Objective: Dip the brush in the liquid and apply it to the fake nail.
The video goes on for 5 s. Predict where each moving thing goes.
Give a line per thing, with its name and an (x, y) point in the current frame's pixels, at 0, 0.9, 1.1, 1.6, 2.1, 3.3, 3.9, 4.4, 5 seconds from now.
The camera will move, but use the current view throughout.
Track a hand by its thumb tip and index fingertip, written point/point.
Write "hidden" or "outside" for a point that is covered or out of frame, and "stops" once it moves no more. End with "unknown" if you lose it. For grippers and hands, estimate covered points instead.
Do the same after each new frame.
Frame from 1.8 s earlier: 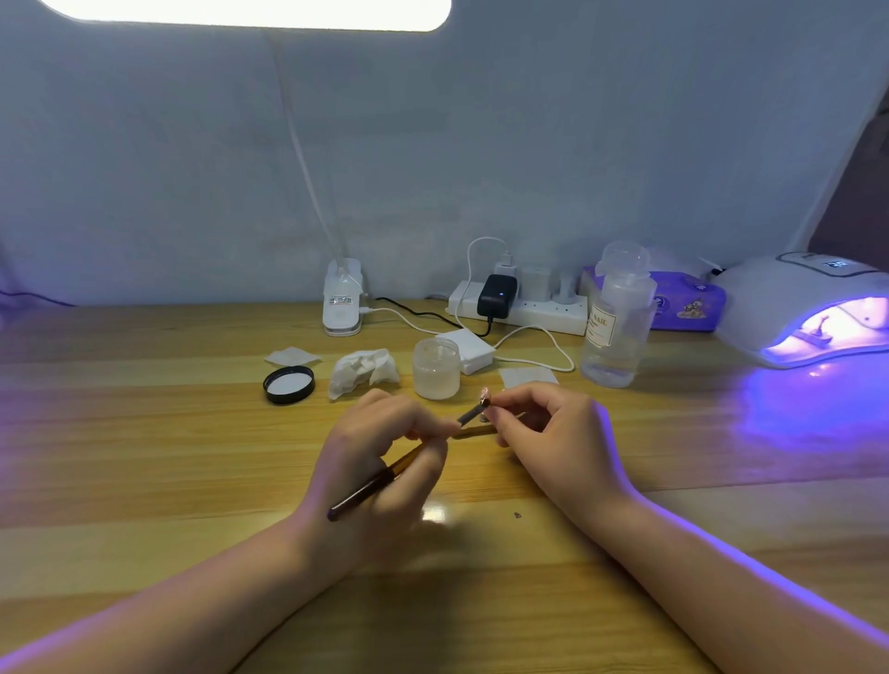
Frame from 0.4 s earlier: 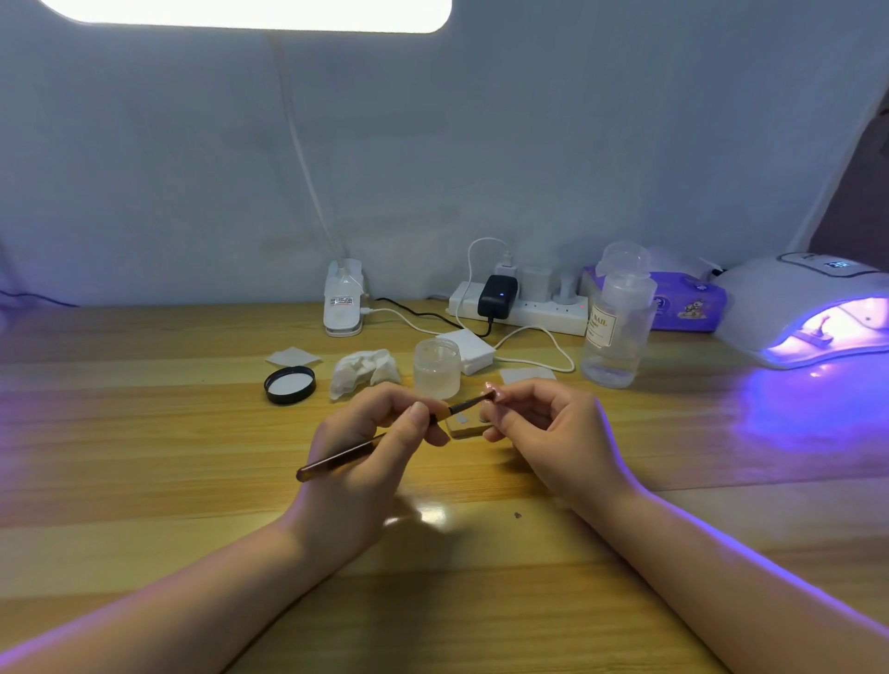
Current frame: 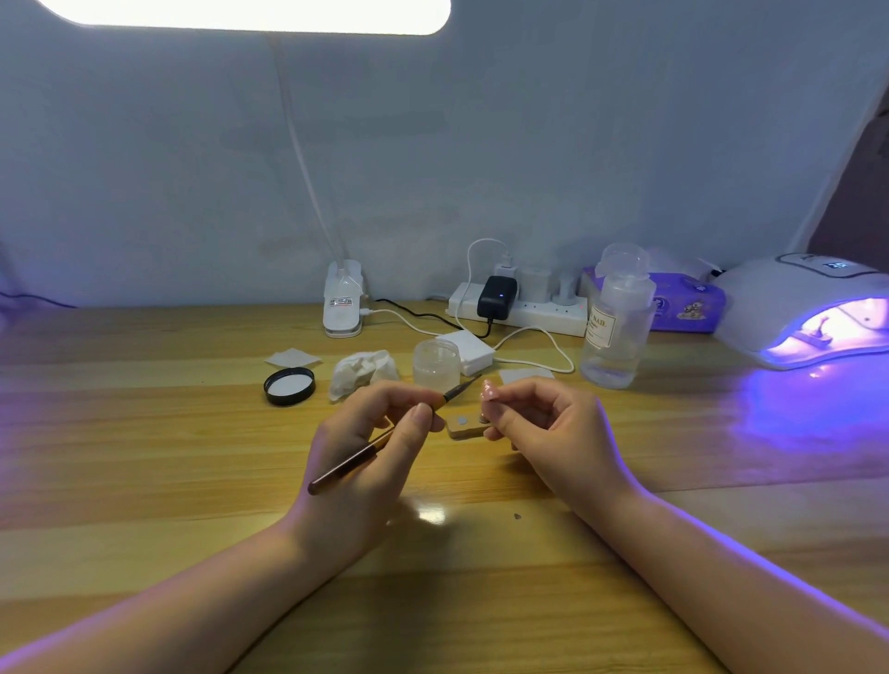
brown-handled nail brush: (392, 435) (397, 444) (401, 447) (402, 449) (394, 456) (406, 443) (394, 445) (388, 434) (390, 442)
left hand: (426, 408)/(444, 398) (436, 418)/(451, 403) (438, 424)/(456, 408) (440, 424)/(458, 412) (432, 427)/(459, 428) (441, 417)/(459, 397) (433, 418)/(455, 410) (421, 403)/(446, 399) (421, 410)/(451, 410)

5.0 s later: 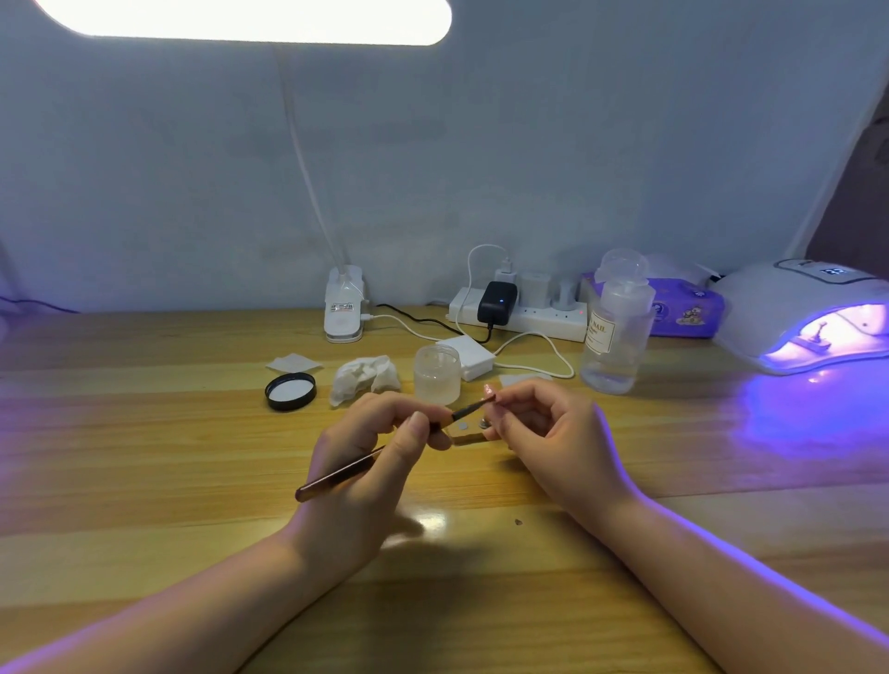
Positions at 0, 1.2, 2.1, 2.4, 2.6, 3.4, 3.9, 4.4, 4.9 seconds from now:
brown-handled nail brush: (392, 447) (409, 453) (399, 453) (392, 443) (392, 460) (395, 445) (396, 451) (404, 454) (393, 457)
left hand: (423, 416)/(452, 415) (445, 428)/(466, 412) (436, 429)/(462, 423) (429, 416)/(450, 404) (432, 431)/(461, 430) (428, 418)/(455, 411) (432, 425)/(459, 417) (443, 433)/(468, 425) (430, 428)/(457, 427)

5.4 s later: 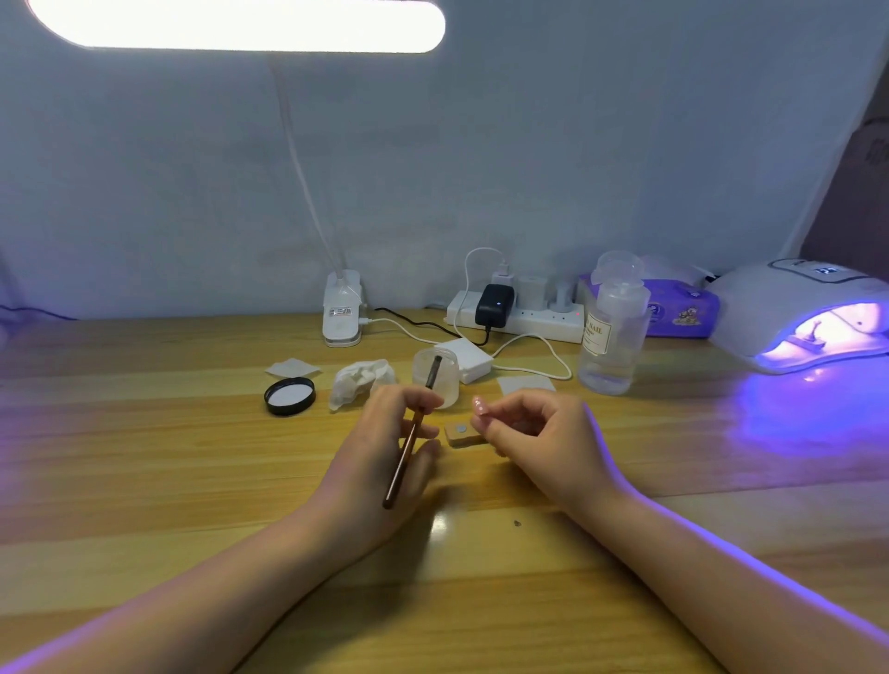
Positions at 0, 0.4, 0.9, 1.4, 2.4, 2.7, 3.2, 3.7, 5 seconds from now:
brown-handled nail brush: (413, 431) (427, 442) (421, 443) (442, 447) (414, 454) (417, 453) (416, 451) (421, 458) (410, 452)
pink fake nail on metal peg: (486, 416) (486, 416) (486, 416) (493, 413) (490, 402) stops
left hand: (437, 441)/(448, 406) (441, 457)/(456, 412) (448, 463)/(453, 414) (483, 477)/(475, 407) (443, 437)/(455, 414) (448, 436)/(463, 418) (448, 433)/(461, 410) (468, 437)/(472, 413) (437, 431)/(459, 422)
right hand: (473, 415)/(475, 419) (469, 426)/(473, 436) (470, 430)/(475, 438) (487, 421)/(490, 418) (492, 412)/(488, 406) stops

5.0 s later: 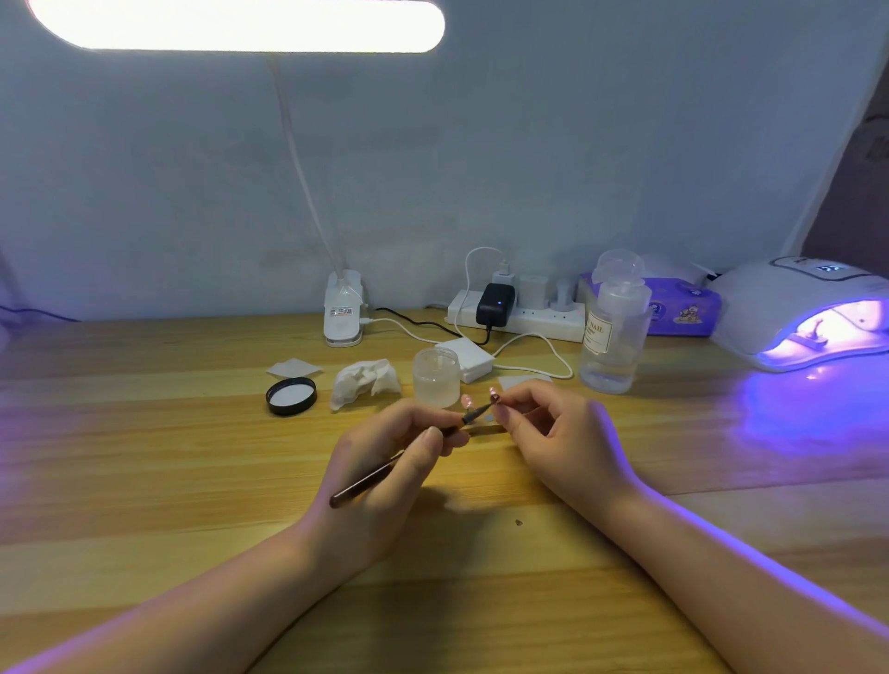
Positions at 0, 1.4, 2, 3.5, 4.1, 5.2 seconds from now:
brown-handled nail brush: (411, 452) (346, 378) (419, 315) (401, 311) (387, 314) (433, 443)
left hand: (438, 431)/(461, 421) (382, 371)/(399, 361) (432, 320)/(430, 332) (412, 311)/(421, 327) (403, 310)/(410, 322) (466, 419)/(478, 412)

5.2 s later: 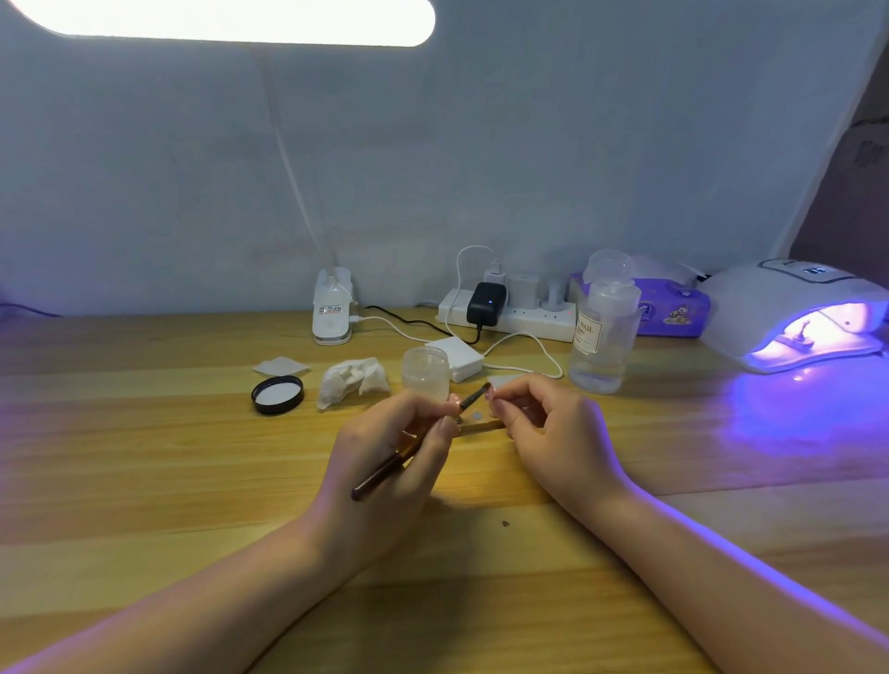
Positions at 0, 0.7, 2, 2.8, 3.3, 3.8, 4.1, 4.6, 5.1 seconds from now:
brown-handled nail brush: (420, 443) (407, 448) (400, 422) (423, 447) (418, 447) (404, 442) (402, 431) (398, 427) (405, 440)
left hand: (453, 418)/(466, 411) (439, 423)/(453, 424) (438, 404)/(445, 392) (454, 427)/(468, 408) (443, 425)/(464, 413) (431, 422)/(457, 419) (428, 409)/(451, 403) (421, 402)/(449, 404) (432, 421)/(458, 412)

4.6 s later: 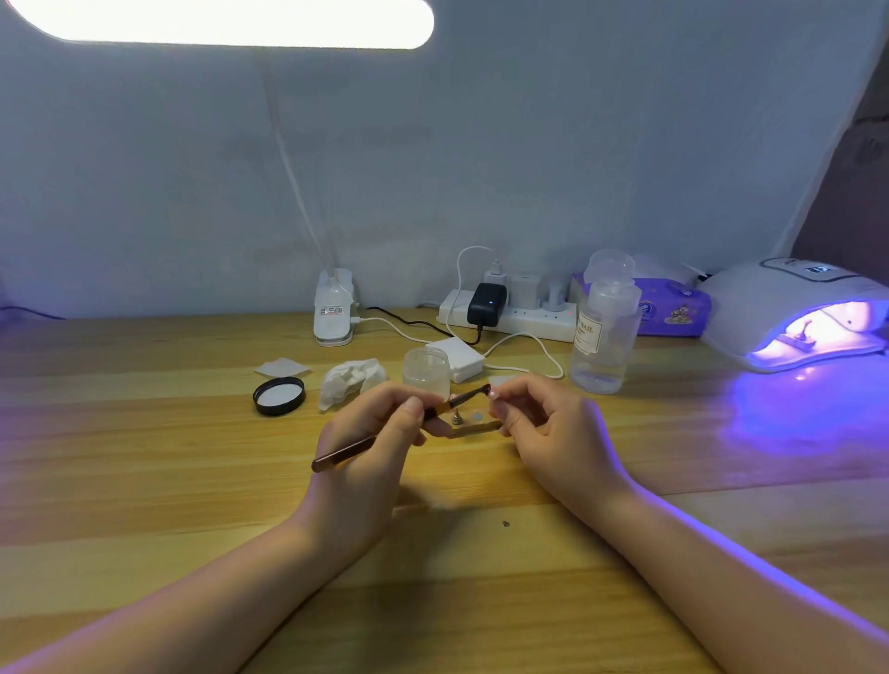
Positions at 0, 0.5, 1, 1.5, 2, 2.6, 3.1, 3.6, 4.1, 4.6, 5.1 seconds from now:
brown-handled nail brush: (399, 428) (405, 441) (409, 446) (397, 437) (399, 433) (404, 433) (403, 442) (400, 440) (399, 427) (399, 431) (390, 424)
left hand: (421, 403)/(449, 405) (432, 421)/(458, 412) (434, 423)/(461, 420) (420, 416)/(450, 415) (427, 412)/(449, 413) (428, 411)/(454, 402) (429, 417)/(455, 413) (421, 414)/(451, 415) (423, 403)/(447, 393) (424, 402)/(454, 393) (408, 395)/(440, 387)

